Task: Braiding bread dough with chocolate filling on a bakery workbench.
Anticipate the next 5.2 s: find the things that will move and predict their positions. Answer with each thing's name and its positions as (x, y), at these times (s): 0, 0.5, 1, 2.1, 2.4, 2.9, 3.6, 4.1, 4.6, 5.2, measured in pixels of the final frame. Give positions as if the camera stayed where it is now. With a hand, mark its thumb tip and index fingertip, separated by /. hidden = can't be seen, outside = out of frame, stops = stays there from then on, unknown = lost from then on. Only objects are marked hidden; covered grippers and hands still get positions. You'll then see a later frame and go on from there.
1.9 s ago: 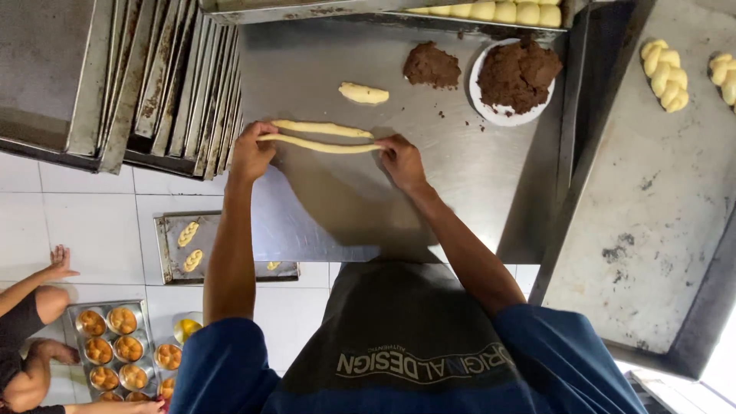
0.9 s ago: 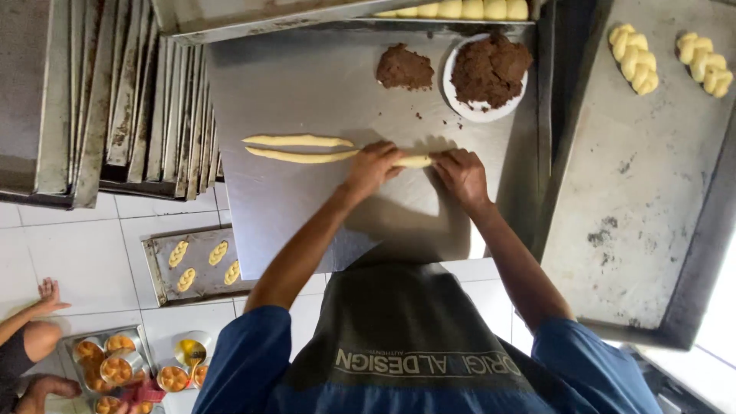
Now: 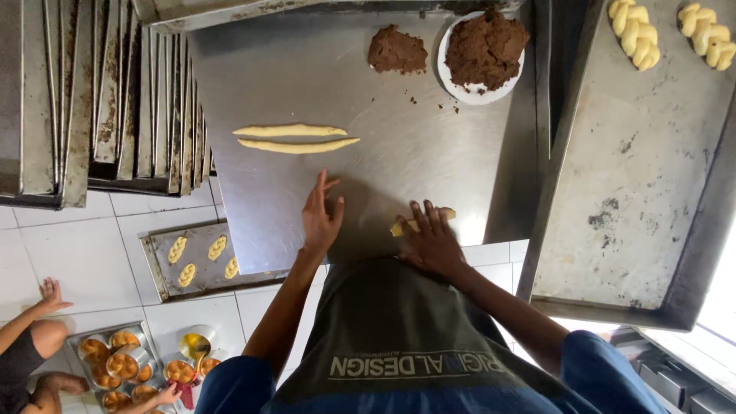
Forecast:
long dough strand: (298, 147) (298, 147) (298, 147) (298, 147) (298, 147) (298, 147) (298, 147) (298, 147) (298, 147) (277, 142)
filled dough strand: (422, 221) (398, 158) (412, 156) (415, 189) (426, 146) (418, 203) (417, 193) (409, 197) (360, 164) (348, 173)
left hand: (340, 198)/(321, 169) (376, 172)/(366, 144) (395, 161)/(394, 149) (410, 212)/(398, 175) (416, 139)/(395, 98) (394, 231)/(384, 191) (379, 227)/(371, 195) (370, 202)/(366, 196) (343, 208)/(337, 205) (292, 163)/(274, 142)
right hand: (397, 255)/(401, 213) (377, 110)/(393, 71) (433, 164)/(430, 149) (407, 210)/(415, 176) (434, 120)/(463, 91) (432, 222)/(454, 193) (470, 217)/(488, 199) (462, 172)/(462, 168) (391, 106)/(395, 103) (335, 144)/(337, 138)

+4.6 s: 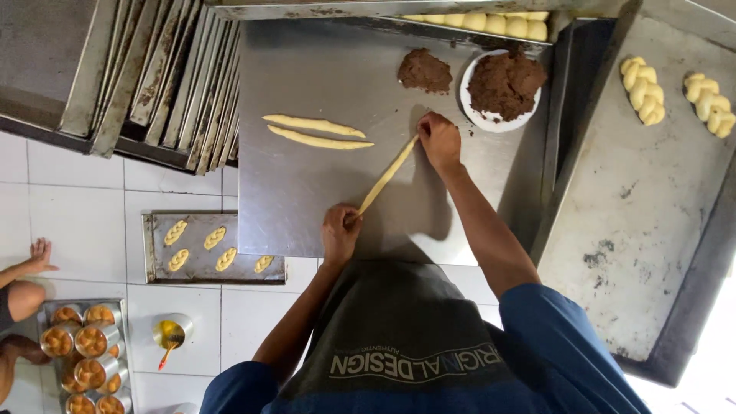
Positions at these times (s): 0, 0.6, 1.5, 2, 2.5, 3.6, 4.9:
long dough strand: (320, 141) (313, 144) (427, 179) (425, 181) (437, 194) (437, 194) (442, 180)
long dough strand: (314, 124) (314, 124) (314, 124) (314, 124) (314, 124) (406, 162) (445, 181)
left hand: (360, 216)/(354, 213) (317, 167)/(304, 144) (429, 192)/(438, 198) (440, 197)/(436, 200) (413, 217)/(418, 209) (400, 181)/(389, 177) (378, 212)/(366, 196)
right hand: (417, 127)/(421, 124) (359, 154)/(363, 149) (414, 131)/(412, 129) (402, 139)/(420, 110) (388, 130)/(394, 119) (421, 132)/(420, 130) (461, 215)/(476, 207)

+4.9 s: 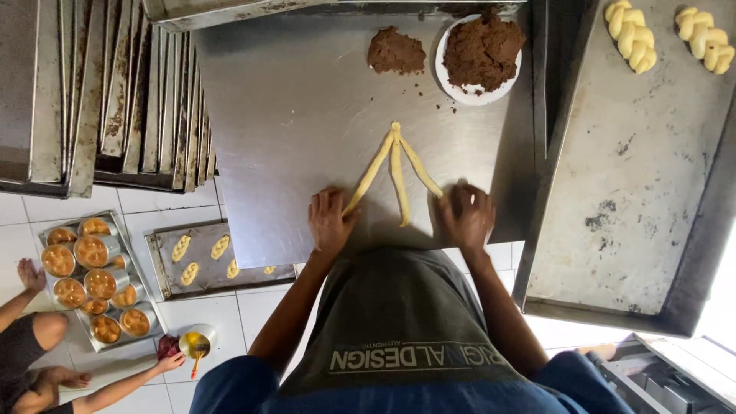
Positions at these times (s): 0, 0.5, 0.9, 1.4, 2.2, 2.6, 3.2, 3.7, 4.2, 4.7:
long dough strand: (419, 168) (429, 139) (368, 149) hidden hidden hidden hidden hidden hidden hidden
long dough strand: (398, 176) (398, 176) (398, 176) (427, 160) hidden hidden hidden hidden hidden hidden
filled dough strand: (370, 174) (367, 133) (370, 125) (377, 141) hidden hidden hidden hidden hidden hidden
braided dough loaf: hidden hidden hidden hidden (390, 151) (391, 154) (389, 161) stops
left hand: (360, 209)/(345, 194) (351, 129)/(341, 129) (358, 115)/(348, 114) (360, 141)/(350, 140) (326, 164)/(321, 154) (401, 193)/(395, 189) (345, 183)/(339, 179) (411, 214)/(407, 199) (372, 196)/(369, 190) (390, 219)/(393, 204)
right hand: (445, 201)/(460, 190) (453, 135)/(458, 135) (359, 188)/(367, 165) (461, 164)/(450, 164) (350, 196)/(351, 185) (439, 178)/(450, 166) (361, 205)/(362, 193) (423, 189)/(428, 182) (379, 216)/(376, 204) (413, 205)/(414, 192)

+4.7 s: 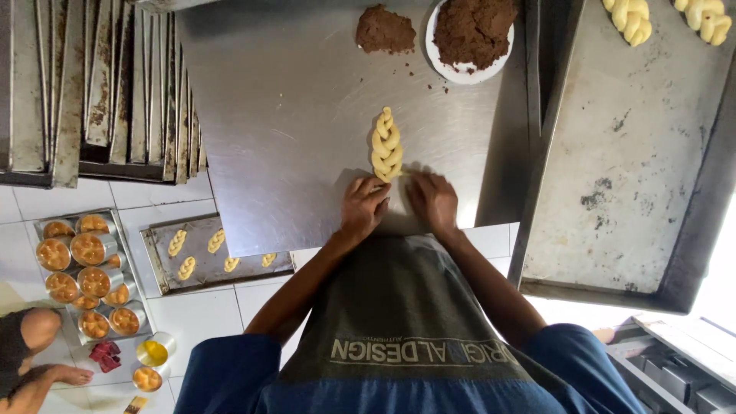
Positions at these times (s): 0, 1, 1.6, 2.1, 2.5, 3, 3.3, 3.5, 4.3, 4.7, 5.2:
braided dough loaf: (386, 146) (384, 149) (378, 150) (371, 146) (376, 150) stops
left hand: (388, 201)/(390, 186) (388, 202)/(387, 193) (377, 189)/(373, 184) (330, 157)/(329, 144) (363, 172)/(321, 147) (362, 195)/(329, 163) (349, 163)/(314, 129) (350, 198)/(321, 165) (355, 153)/(347, 133) (353, 150)/(346, 145) (359, 144)/(354, 136)
right hand: (410, 186)/(412, 172) (399, 209)/(392, 200) (386, 122)/(387, 114) (422, 136)/(418, 121) (405, 165)/(434, 134) (410, 177)/(431, 144) (412, 148)/(432, 115) (418, 175)/(440, 145) (401, 145)/(403, 146) (405, 145)/(407, 135) (392, 146)/(392, 139)

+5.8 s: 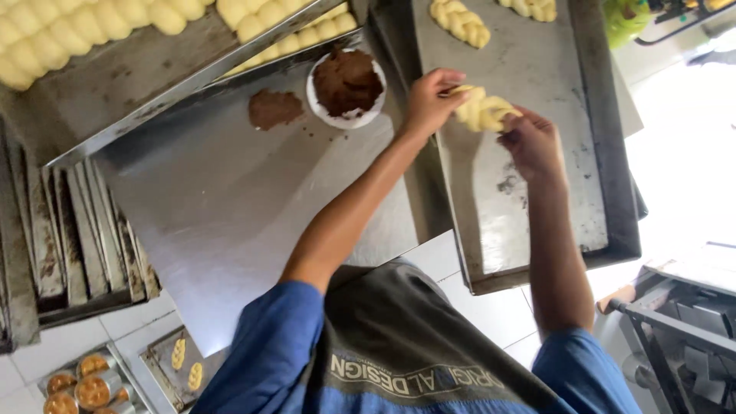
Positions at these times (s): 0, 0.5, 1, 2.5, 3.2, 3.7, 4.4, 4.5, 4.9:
braided dough loaf: (484, 110) (534, 100) (527, 103) stops
pale dough piece: hidden hidden hidden (45, 69) outside outside (293, 186) (288, 181) (274, 180)
left hand: (467, 93)/(463, 78) (520, 82)/(513, 75) (496, 76)/(495, 70) (46, 79)/(46, 85) outside outside (280, 175)/(270, 165) (278, 172)/(263, 162) (317, 199)/(293, 168)
right hand: (511, 116)/(505, 108) (569, 97)/(559, 97) (577, 99)/(577, 94) (337, 238)/(338, 206) (336, 246)/(338, 205) (335, 243)/(337, 204) (295, 178)/(305, 175) (291, 175)/(305, 162) (303, 143)/(292, 124)

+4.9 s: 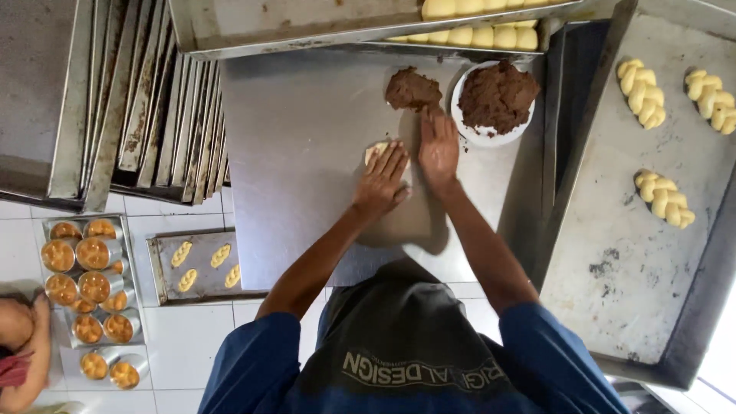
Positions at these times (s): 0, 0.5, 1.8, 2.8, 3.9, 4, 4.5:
pale dough piece: (384, 156) (388, 162) (378, 168) (364, 161) (355, 123) stops
left hand: (411, 191)/(405, 154) (401, 193)/(393, 159) (375, 184)/(376, 160) (258, 42)/(246, 23) outside outside outside
right hand: (425, 134)/(426, 112) (428, 126)/(424, 119) (390, 186)/(384, 171) (370, 175)/(363, 156) (402, 195)/(405, 173) (403, 195)/(405, 173) (404, 180)/(408, 157)

